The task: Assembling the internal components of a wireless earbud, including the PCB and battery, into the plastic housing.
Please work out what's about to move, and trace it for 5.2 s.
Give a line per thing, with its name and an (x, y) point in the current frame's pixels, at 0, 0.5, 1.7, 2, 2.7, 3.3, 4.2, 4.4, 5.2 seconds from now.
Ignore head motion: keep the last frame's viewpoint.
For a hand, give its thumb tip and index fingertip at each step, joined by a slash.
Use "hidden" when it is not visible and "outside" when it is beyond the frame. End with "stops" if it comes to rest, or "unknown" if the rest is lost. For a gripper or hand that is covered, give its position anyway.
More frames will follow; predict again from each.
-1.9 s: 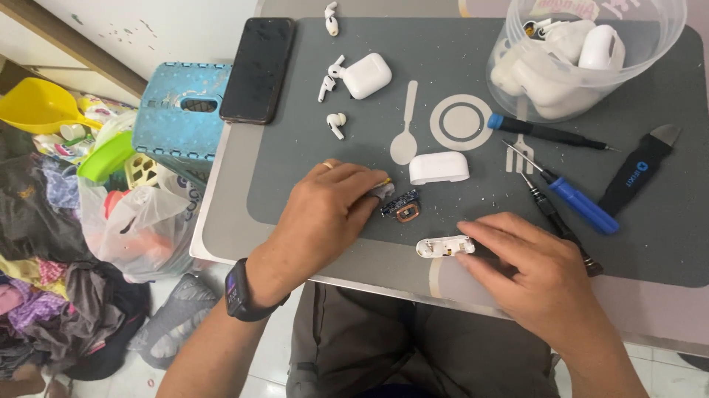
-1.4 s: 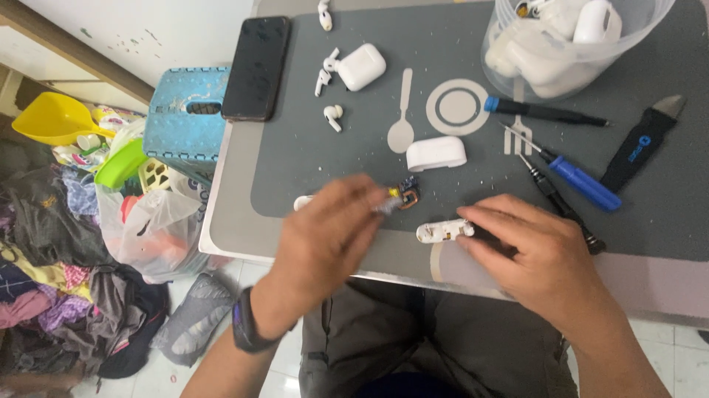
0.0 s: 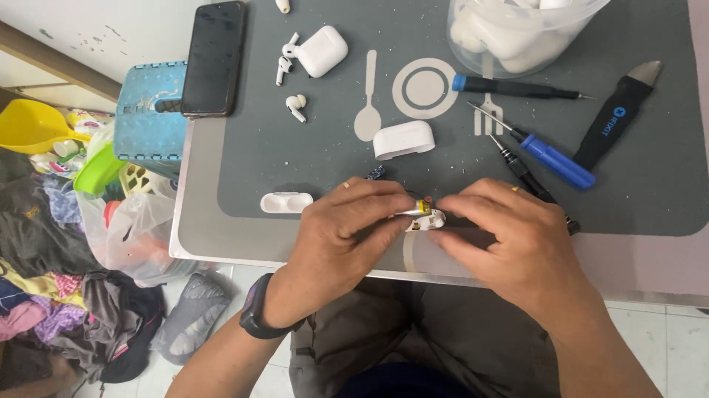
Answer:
white plastic inner housing: (424, 221) (424, 223) (426, 223) (421, 229) (417, 232) (421, 227) (423, 234) (423, 234) (433, 241)
small silver battery with yellow tape: (413, 208) (419, 222) (426, 222) (424, 219) (426, 213) (421, 219) (420, 218) (419, 217) (431, 237)
left hand: (410, 220)/(415, 204) (413, 230)/(420, 215) (411, 238)/(424, 228) (413, 233)/(422, 219) (409, 222)/(430, 200) (416, 233)/(425, 206) (413, 222)/(411, 200) (412, 223)/(410, 198) (421, 248)/(439, 230)
right hand: (434, 223)/(444, 207) (435, 218)/(440, 211) (442, 213)/(442, 208) (444, 213)/(444, 209) (440, 217)/(442, 211) (439, 218)/(443, 214) (427, 237)/(428, 234) (428, 230)/(429, 233) (447, 240)/(451, 250)

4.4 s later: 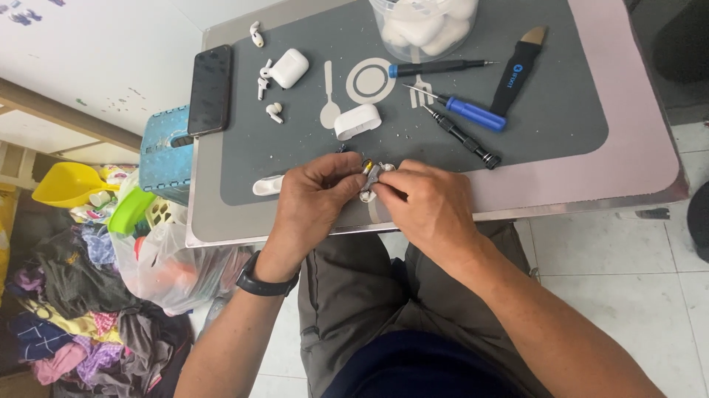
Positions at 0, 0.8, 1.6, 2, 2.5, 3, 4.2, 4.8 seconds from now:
small silver battery with yellow tape: (370, 174) (376, 182) (373, 184) (374, 183) (371, 181) (351, 175) (337, 186) (351, 178)
left hand: (365, 179)/(362, 161) (370, 192)/(379, 174) (365, 192)/(380, 176) (364, 192)/(382, 171) (365, 192)/(383, 171) (347, 186)/(345, 147) (325, 192)/(338, 174) (346, 192)/(353, 172)
right hand: (378, 182)/(380, 184) (392, 186)/(395, 192) (392, 181)/(387, 175) (392, 180)/(391, 174) (393, 180)/(392, 176) (404, 174)/(402, 172) (398, 180)/(399, 170) (385, 188)/(375, 186)

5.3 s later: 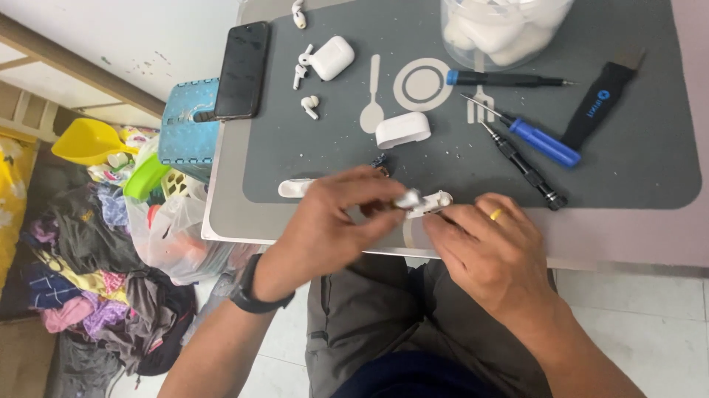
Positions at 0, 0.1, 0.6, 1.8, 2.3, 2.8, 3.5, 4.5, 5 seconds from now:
white plastic inner housing: (431, 205) (431, 204) (431, 205) (433, 192) (423, 200) (423, 200) (424, 195) (413, 196) (409, 195)
small silver battery with yellow tape: (407, 200) (416, 207) (425, 208) (431, 190) (426, 197) (426, 197) (427, 194) (414, 192) (415, 189)
blue circuit board with copper coil: (381, 164) (381, 164) (381, 164) (381, 164) (381, 164) (382, 174) (374, 175) (374, 179) (397, 188)
left hand: (406, 218)/(415, 191) (410, 219)/(422, 194) (418, 216)/(419, 205) (412, 207)/(423, 189) (343, 208)/(340, 187) (370, 184)/(376, 171) (355, 190)/(363, 174) (355, 191)/(356, 185) (372, 206)/(374, 207)

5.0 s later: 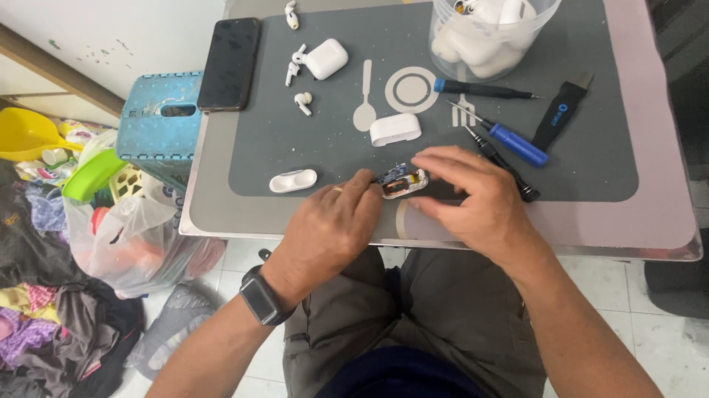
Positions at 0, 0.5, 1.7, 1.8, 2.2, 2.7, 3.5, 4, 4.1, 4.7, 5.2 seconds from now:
white plastic inner housing: (404, 185) (413, 192) (412, 187) (413, 185) (410, 188) (413, 191) (405, 196) (407, 195) (408, 196) (408, 198) (409, 204)
blue circuit board with copper coil: (394, 178) (413, 180) (408, 179) (409, 177) (414, 181) (418, 183) (405, 189) (405, 189) (408, 187) (415, 187) (416, 195)
left hand: (372, 193)/(373, 194) (391, 194)/(407, 176) (395, 190)/(410, 175) (397, 189)/(411, 176) (401, 191)/(414, 178) (409, 192)/(416, 182) (396, 199)/(400, 176) (399, 199)/(411, 176) (399, 197)/(411, 177) (404, 188)/(417, 176) (407, 184)/(413, 175)
right hand: (414, 197)/(410, 162) (421, 183)/(422, 190) (431, 189)/(418, 163) (428, 190)/(417, 163) (426, 188)/(415, 165) (426, 186)/(416, 165) (423, 192)/(414, 175) (423, 193)/(412, 171) (423, 197)/(413, 167) (429, 189)/(419, 165) (416, 196)/(415, 186)

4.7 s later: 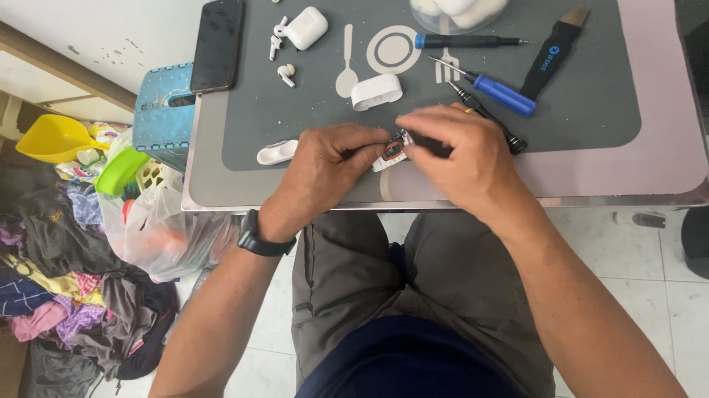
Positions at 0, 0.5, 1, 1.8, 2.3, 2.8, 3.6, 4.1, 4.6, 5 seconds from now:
white plastic inner housing: (391, 158) (393, 165) (393, 165) (393, 165) (393, 165) (393, 165) (389, 150) (382, 147) (379, 146) (384, 138)
blue circuit board with copper coil: (395, 145) (395, 153) (389, 141) (396, 158) (401, 156) (405, 147) (381, 134) (377, 135) (382, 138) (377, 141)
left hand: (382, 146)/(394, 132) (383, 141)/(390, 133) (381, 121)/(385, 141) (389, 164)/(392, 154) (393, 163)/(393, 151) (392, 156)/(392, 140) (368, 142)/(363, 124) (369, 144)/(366, 124) (369, 145)/(372, 127) (382, 154)/(375, 136)
right hand: (411, 147)/(396, 122) (395, 154)/(392, 143) (408, 141)/(395, 135) (411, 149)/(403, 142) (416, 150)/(408, 151) (425, 162)/(412, 164) (379, 172)/(392, 100) (377, 171)/(389, 94) (374, 170)/(384, 102) (374, 164)/(384, 101)

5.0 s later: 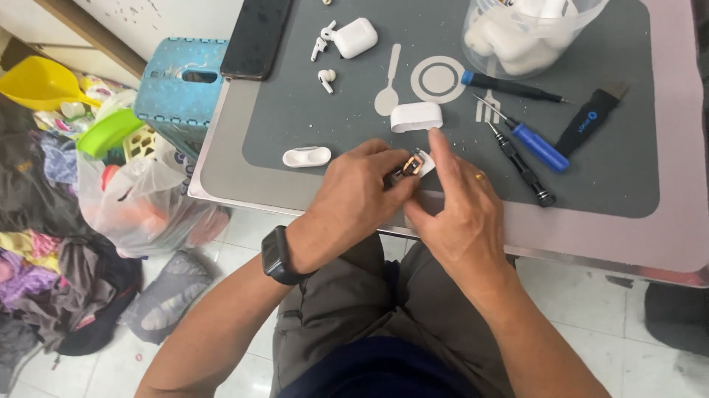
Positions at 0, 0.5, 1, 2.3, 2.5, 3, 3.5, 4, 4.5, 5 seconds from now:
white plastic inner housing: (421, 166) (415, 171) (414, 172) (415, 186) (417, 189) (417, 189) (417, 189) (418, 190) (423, 203) (422, 202)
blue circuit board with copper coil: (411, 166) (411, 162) (411, 163) (421, 178) (414, 175) (415, 174) (420, 178) (423, 183) (417, 195) (421, 195)
left hand: (414, 180)/(409, 161) (398, 167)/(406, 161) (400, 165)/(408, 163) (399, 189)/(416, 171) (403, 186)/(417, 162) (404, 177)/(416, 163) (404, 179)/(418, 167) (407, 189)/(420, 165) (408, 204)/(415, 190) (404, 203)/(411, 199)
right hand: (402, 188)/(433, 131) (401, 192)/(432, 135) (402, 194)/(433, 136) (438, 194)/(428, 194) (431, 189)/(428, 181) (436, 179)/(428, 174) (442, 176)/(433, 182) (443, 196)/(433, 198) (439, 206)/(436, 189) (444, 203)/(436, 192)

